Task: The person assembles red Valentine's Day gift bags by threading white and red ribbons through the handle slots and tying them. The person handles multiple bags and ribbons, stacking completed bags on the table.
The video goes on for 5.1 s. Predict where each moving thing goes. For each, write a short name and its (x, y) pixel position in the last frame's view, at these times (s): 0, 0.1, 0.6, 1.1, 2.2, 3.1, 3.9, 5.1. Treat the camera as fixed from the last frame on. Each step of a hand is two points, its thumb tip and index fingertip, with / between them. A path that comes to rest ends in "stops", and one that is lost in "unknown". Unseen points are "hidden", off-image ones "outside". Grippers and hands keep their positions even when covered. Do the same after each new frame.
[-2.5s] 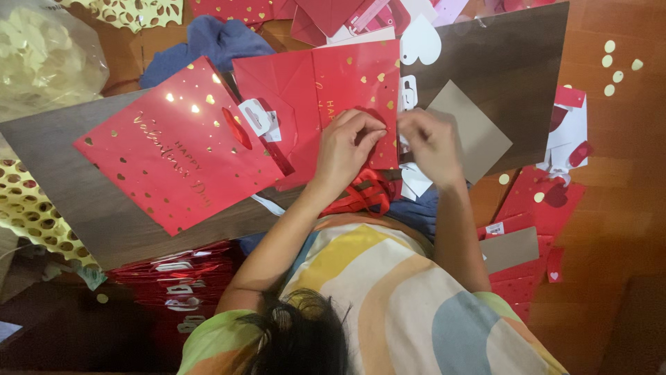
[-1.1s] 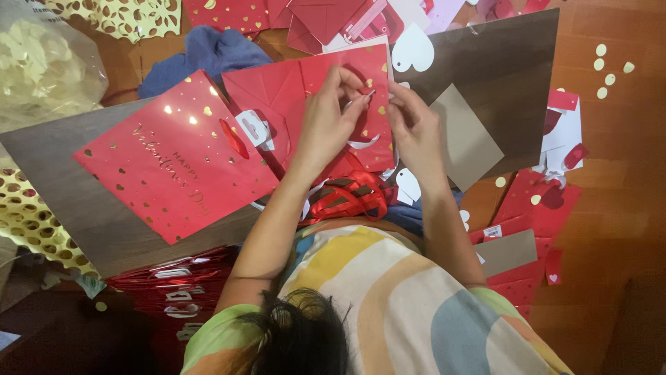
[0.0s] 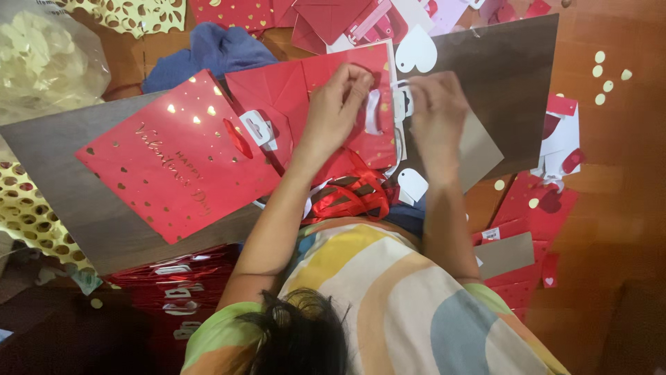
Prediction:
red Valentine's gift bag: (310, 115) (310, 114) (310, 117) (308, 119) (339, 107) (330, 68) (329, 68) (325, 72)
white ribbon: (373, 112) (374, 112) (407, 82) (367, 102) (417, 106) hidden hidden hidden
left hand: (367, 78)/(365, 81) (368, 82)/(364, 83) (400, 115)/(380, 80) (370, 110)/(362, 74) (306, 98)/(303, 90) (387, 136)/(379, 78) (361, 127)/(366, 89) (386, 118)/(375, 88)
right hand: (414, 87)/(409, 81) (424, 84)/(422, 80) (436, 82)/(428, 80) (388, 142)/(381, 142) (419, 95)/(419, 93) (398, 125)/(384, 112) (401, 112)/(393, 108) (400, 150)/(396, 144)

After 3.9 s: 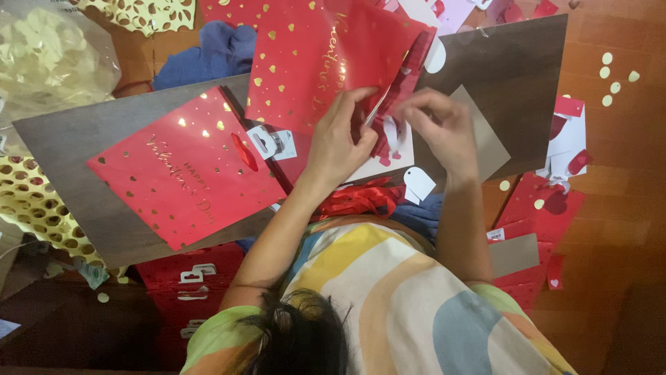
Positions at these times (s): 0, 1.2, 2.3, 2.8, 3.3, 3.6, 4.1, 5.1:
red ribbon: hidden hidden (400, 131) (410, 117) (413, 121) (419, 122) (390, 140) (398, 131)
bunch of red ribbons: (360, 199) (360, 199) (382, 178) (391, 174) (395, 174) (395, 173) (411, 179) (411, 179)
left hand: (365, 128)/(371, 90) (390, 118)/(379, 89) (391, 117)/(379, 91) (392, 117)/(381, 92) (391, 118)/(380, 94) (389, 119)/(380, 96) (395, 130)/(384, 91) (384, 112)/(378, 110)
right hand: (405, 112)/(398, 108) (404, 151)/(400, 145) (443, 109)/(442, 101) (438, 103)/(432, 96) (445, 94)/(450, 89) (467, 90)/(469, 69) (400, 114)/(401, 108) (422, 97)/(428, 76)

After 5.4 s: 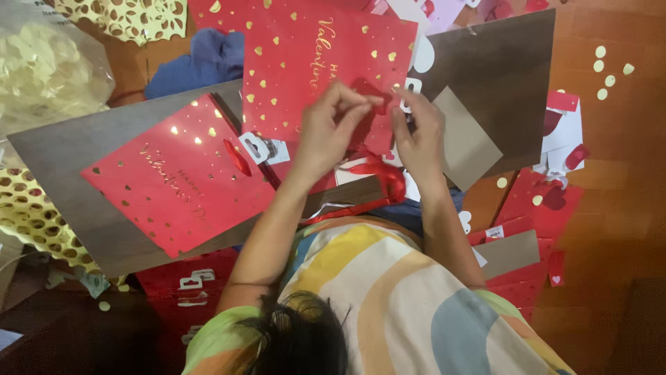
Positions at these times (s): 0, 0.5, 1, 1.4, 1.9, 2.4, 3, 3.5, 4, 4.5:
red Valentine's gift bag: (325, 77) (323, 81) (319, 83) (318, 83) (318, 86) (312, 93) stops
red ribbon: (376, 102) (370, 65) (364, 68) (368, 93) (364, 118) (353, 127) (407, 81) (422, 78) (411, 78) (410, 73)
left hand: (368, 103)/(362, 103) (332, 20)/(333, 23) (326, 23)/(325, 28) (377, 41)/(382, 33) (377, 80)/(374, 78) (378, 84)/(369, 85) (356, 62)/(374, 70) (375, 102)/(374, 89) (379, 120)/(377, 96) (369, 116)/(363, 85)
right hand: (394, 107)/(395, 86) (395, 109)/(389, 104) (388, 101)/(387, 105) (371, 133)/(393, 90) (398, 97)/(401, 66) (390, 102)/(380, 81) (453, 71)/(453, 76) (491, 71)/(485, 67) (461, 76)/(455, 71) (443, 82)/(423, 76)

